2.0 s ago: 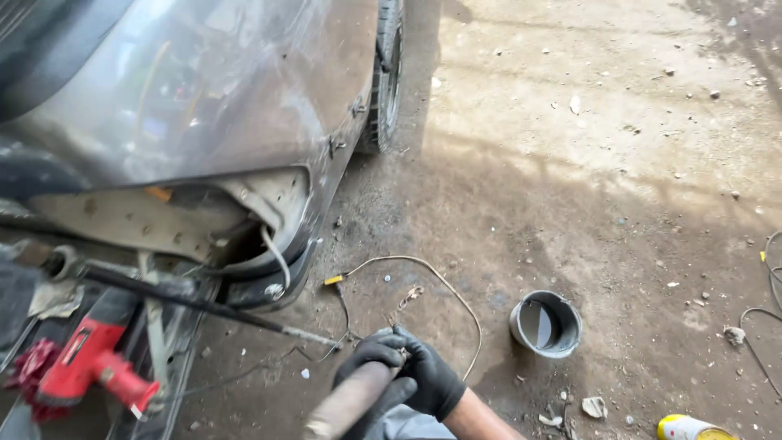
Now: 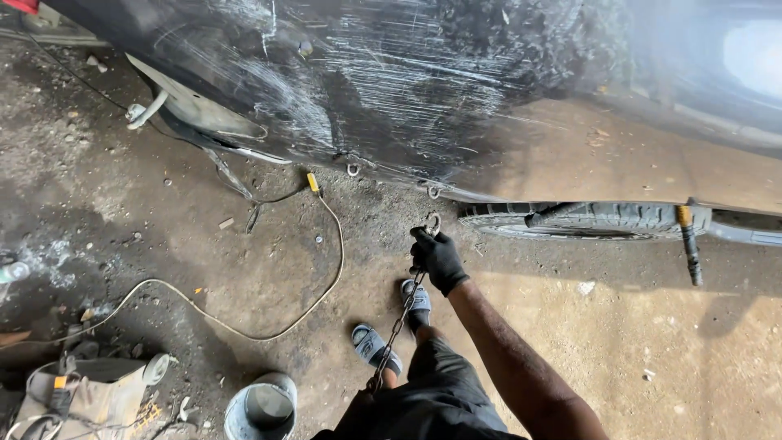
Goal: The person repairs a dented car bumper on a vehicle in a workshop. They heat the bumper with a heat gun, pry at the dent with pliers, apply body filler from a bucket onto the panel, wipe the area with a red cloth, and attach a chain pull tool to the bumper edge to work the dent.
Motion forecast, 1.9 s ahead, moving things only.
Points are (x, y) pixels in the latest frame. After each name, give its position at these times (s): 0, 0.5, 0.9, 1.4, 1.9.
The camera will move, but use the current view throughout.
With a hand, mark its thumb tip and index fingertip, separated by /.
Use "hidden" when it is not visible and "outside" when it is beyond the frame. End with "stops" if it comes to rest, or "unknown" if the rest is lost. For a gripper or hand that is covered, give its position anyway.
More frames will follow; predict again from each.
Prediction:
slide hammer puller with chain and hook: (389, 348) (413, 322) (431, 307) (456, 333) (451, 382)
right hand: (418, 232)/(412, 231) (417, 206)/(424, 211) (417, 215)/(429, 210) (408, 371)/(398, 367) outside/(424, 439)

